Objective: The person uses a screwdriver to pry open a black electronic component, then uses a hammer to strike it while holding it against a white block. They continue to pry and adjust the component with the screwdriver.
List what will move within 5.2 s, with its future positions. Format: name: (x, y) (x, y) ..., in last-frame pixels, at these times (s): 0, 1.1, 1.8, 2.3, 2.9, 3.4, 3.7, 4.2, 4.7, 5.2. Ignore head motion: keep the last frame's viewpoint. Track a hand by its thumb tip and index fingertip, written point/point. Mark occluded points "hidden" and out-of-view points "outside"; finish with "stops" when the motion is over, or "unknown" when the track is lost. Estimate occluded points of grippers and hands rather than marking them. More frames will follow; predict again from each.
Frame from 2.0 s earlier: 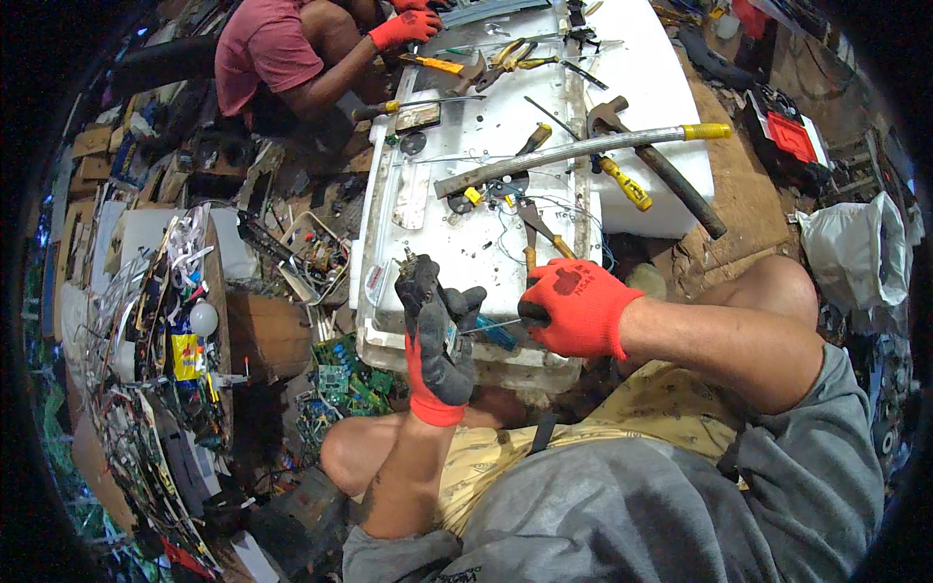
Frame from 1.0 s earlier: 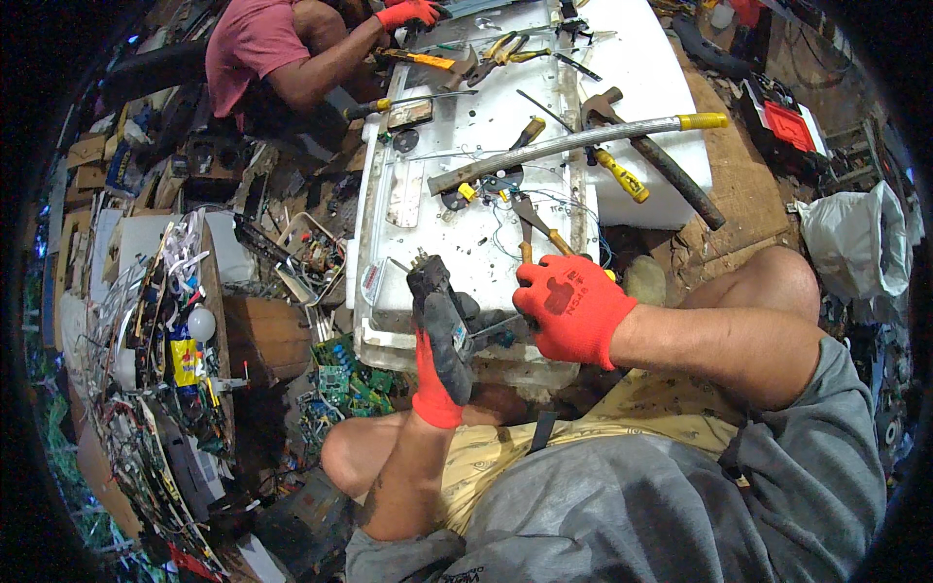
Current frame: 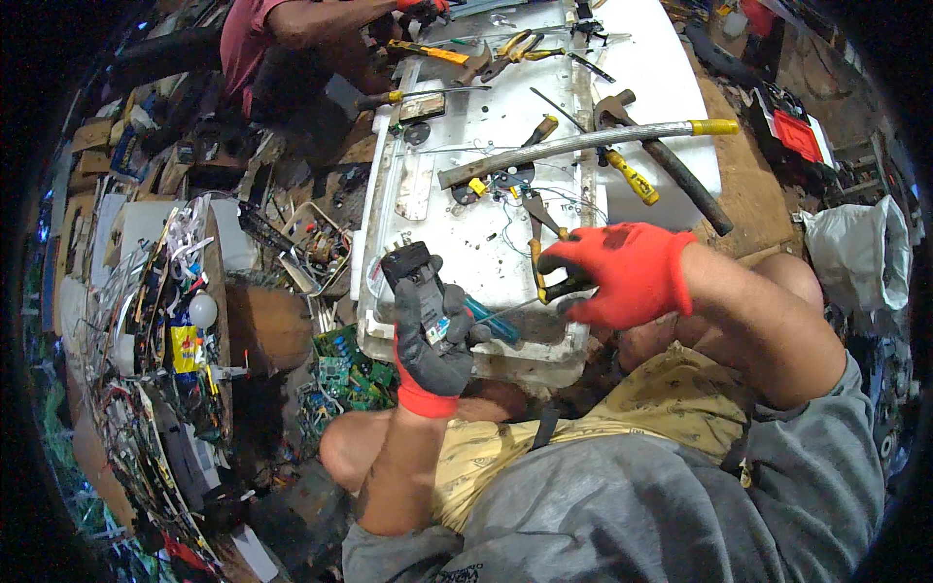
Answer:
black handheld radio: (423, 294) (396, 301) (404, 301) (400, 302) (383, 305) (383, 306) (389, 303) (394, 303) stops
yellow and black screwdriver: (544, 296) (511, 286) (530, 302) (525, 300) (501, 264) (502, 272) (505, 269) (507, 270) (510, 266) (522, 255)
left hand: (394, 290)/(436, 261) (372, 310)/(393, 264) (383, 311)/(397, 263) (376, 313)/(391, 263) (349, 319)/(375, 265) (351, 315)/(378, 269) (359, 313)/(385, 265) (362, 315)/(386, 265) (368, 313)/(395, 263) (361, 312)/(395, 260)
right hand: (573, 314)/(551, 269) (545, 277)/(528, 262) (547, 299)/(555, 290) (550, 298)/(545, 282) (538, 249)/(521, 229) (550, 260)/(528, 230) (554, 263)/(532, 239) (552, 255)/(529, 231) (553, 257)/(529, 223) (559, 236)/(542, 220)

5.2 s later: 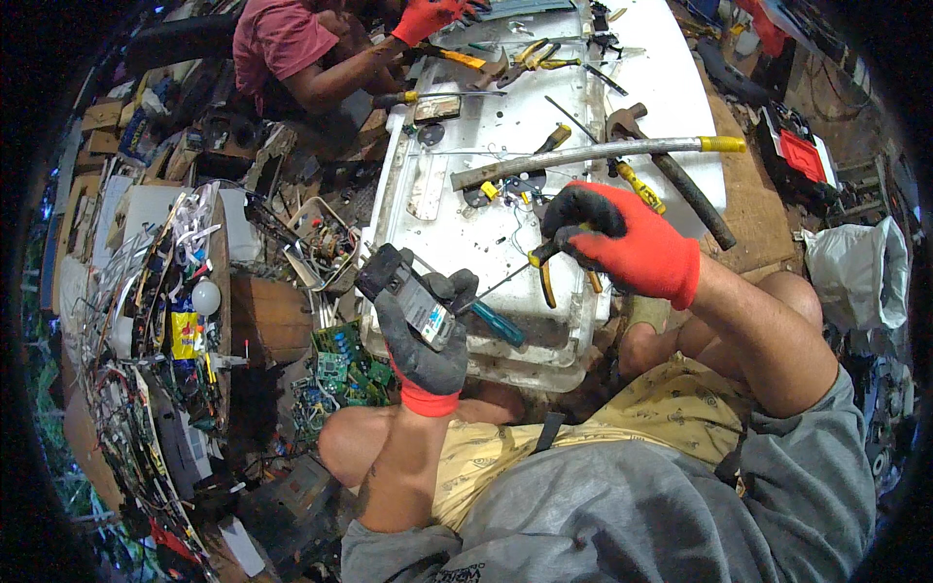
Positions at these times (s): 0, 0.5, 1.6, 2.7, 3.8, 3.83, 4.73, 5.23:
black handheld radio: (411, 297) (424, 292) (415, 288) (474, 311) (484, 317) stops
yellow and black screwdriver: (535, 258) (506, 292) hidden hidden (544, 268) stops
left hand: (372, 305)/(408, 256) (379, 294)/(432, 247) (382, 280)/(428, 253) (419, 296)/(486, 268) (436, 292)/(504, 277) (436, 293)/(504, 278) (438, 302)/(498, 290) (470, 318)/(489, 296)
right hand: (573, 241)/(557, 225) (543, 314)/(499, 286) (531, 285)/(533, 265) (516, 305)/(489, 238) (524, 287)/(487, 234) (524, 288)/(487, 234) (522, 297)/(492, 239) (517, 296)/(497, 245)

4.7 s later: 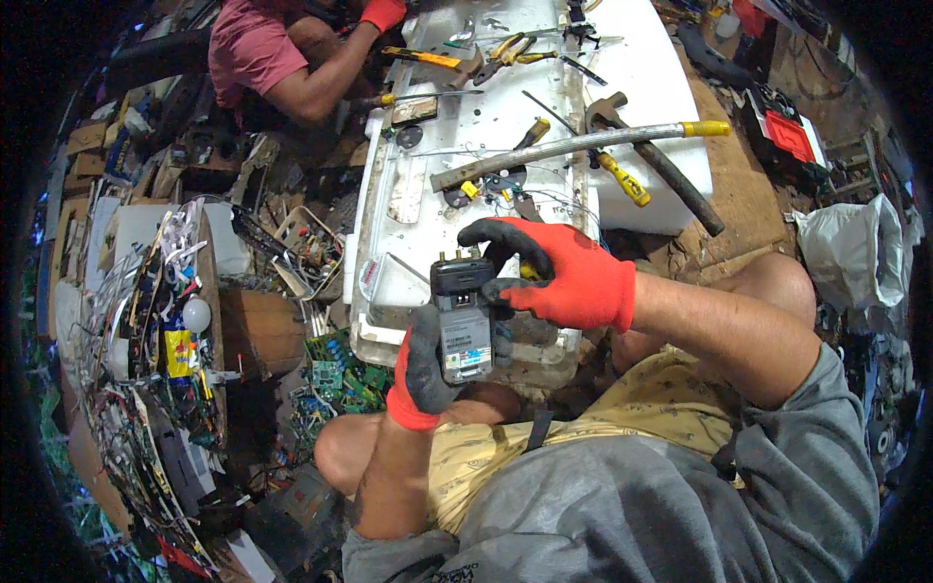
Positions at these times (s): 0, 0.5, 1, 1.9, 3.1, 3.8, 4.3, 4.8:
black handheld radio: (464, 318) (467, 316) (469, 306) (476, 303) (423, 298) (403, 295) (389, 302) (392, 306)
yellow and black screwdriver: (526, 271) (525, 268) (528, 288) (536, 284) (526, 317) (517, 268) (512, 303) (515, 306)
left hand: (420, 308)/(481, 291) (453, 321)/(473, 297) (469, 338)/(463, 286) (490, 337)/(458, 277) (467, 309)/(434, 281) (400, 301)/(395, 267) (373, 301)/(375, 269) (384, 303)/(378, 269)
right hand: (504, 297)/(470, 241) (499, 296)/(476, 246) (506, 319)/(483, 267) (505, 303)/(489, 279) (531, 330)/(523, 307) (537, 281)/(515, 266) (545, 320)/(512, 295) (549, 323)/(514, 300)

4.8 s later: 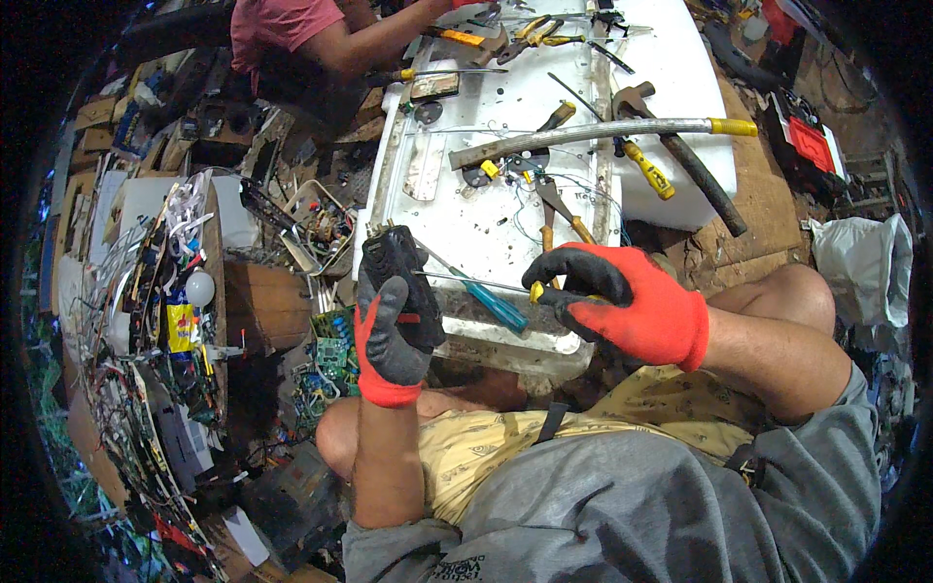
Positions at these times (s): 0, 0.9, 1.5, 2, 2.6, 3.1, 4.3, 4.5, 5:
black handheld radio: (405, 286) (401, 284) (410, 290) (408, 278) (413, 278) (425, 277) (458, 278) (456, 277) (465, 280)
yellow and black screwdriver: (538, 293) (547, 321) (558, 323) (551, 287) (553, 281) (555, 271) (558, 287) (552, 279) (548, 277)
left hand: (397, 282)/(392, 246) (442, 311)/(386, 251) (449, 320)/(388, 256) (447, 297)/(391, 246) (454, 301)/(399, 245) (465, 300)/(404, 243) (496, 308)/(439, 244) (495, 309)/(438, 243) (504, 310)/(447, 246)
right hand: (573, 313)/(536, 286) (582, 344)/(546, 343) (580, 352)/(551, 318) (562, 304)/(565, 282) (567, 289)/(565, 273) (564, 287)/(552, 258) (565, 290)/(566, 271) (564, 286)/(560, 264) (559, 284)/(561, 271)

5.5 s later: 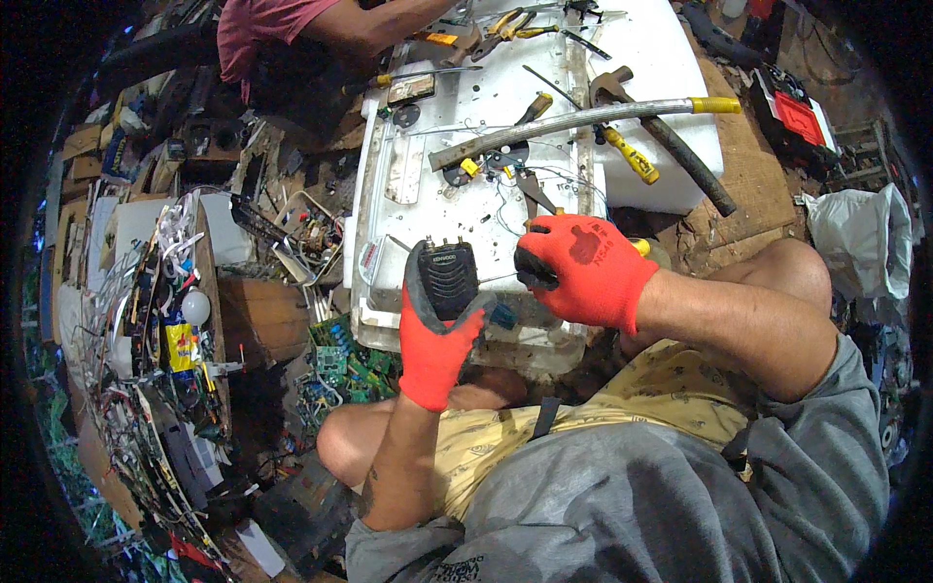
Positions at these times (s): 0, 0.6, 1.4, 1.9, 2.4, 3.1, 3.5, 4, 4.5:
black handheld radio: (449, 280) (460, 281) (445, 297) (438, 278) (466, 281) (487, 289) (504, 280) (507, 285) (494, 274)
yellow and black screwdriver: (528, 273) (533, 275) (527, 270) (532, 268) (564, 295) (561, 300) (581, 308) (580, 308) hidden
left hand: (486, 308)/(425, 247) (490, 314)/(435, 252) (460, 301)/(456, 254) (450, 278)/(445, 262) (486, 308)/(459, 272) (502, 318)/(472, 272) (521, 314)/(467, 264) (540, 319)/(470, 252) (513, 306)/(461, 257)
right hand: (542, 285)/(537, 265) (541, 285)/(536, 267) (537, 279)/(535, 264) (541, 277)/(541, 258) (508, 272)/(499, 261) (504, 271)/(490, 271) (523, 259)/(504, 248) (529, 273)/(505, 248) (513, 229)/(496, 225)

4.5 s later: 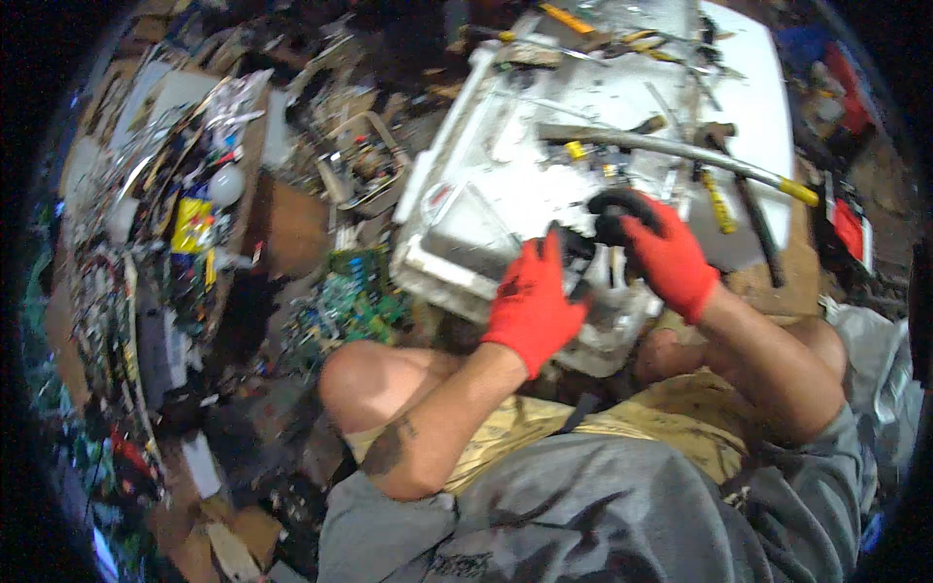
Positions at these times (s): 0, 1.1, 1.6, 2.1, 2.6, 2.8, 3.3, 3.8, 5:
black handheld radio: (570, 258) (547, 232) (547, 232) (547, 232) (533, 219) (533, 206) (534, 220) (559, 216) (718, 298)
metal pipe with yellow end: (682, 149) (682, 149) (682, 149) (682, 149) (688, 149) (682, 145) (668, 95) (657, 91) (657, 91)
claw hammer: (749, 201) (749, 201) (749, 201) (749, 201) (749, 201) (749, 201) (749, 201) (756, 195) (736, 356)
left hand: (578, 295)/(543, 229) (287, 289)/(307, 280) (295, 281)/(298, 258) (555, 272)/(515, 213) (535, 240)/(511, 216) (521, 225)/(516, 213) (509, 241)/(513, 225) (546, 241)/(547, 224) (701, 306)/(703, 280)
right hand: (614, 222)/(596, 212) (672, 260)/(653, 225) (671, 250)/(654, 224) (655, 319)/(646, 287) (764, 209)/(771, 183) (753, 184)/(752, 161) (741, 92)/(735, 78) (747, 219)/(754, 197) (716, 379)/(727, 386)

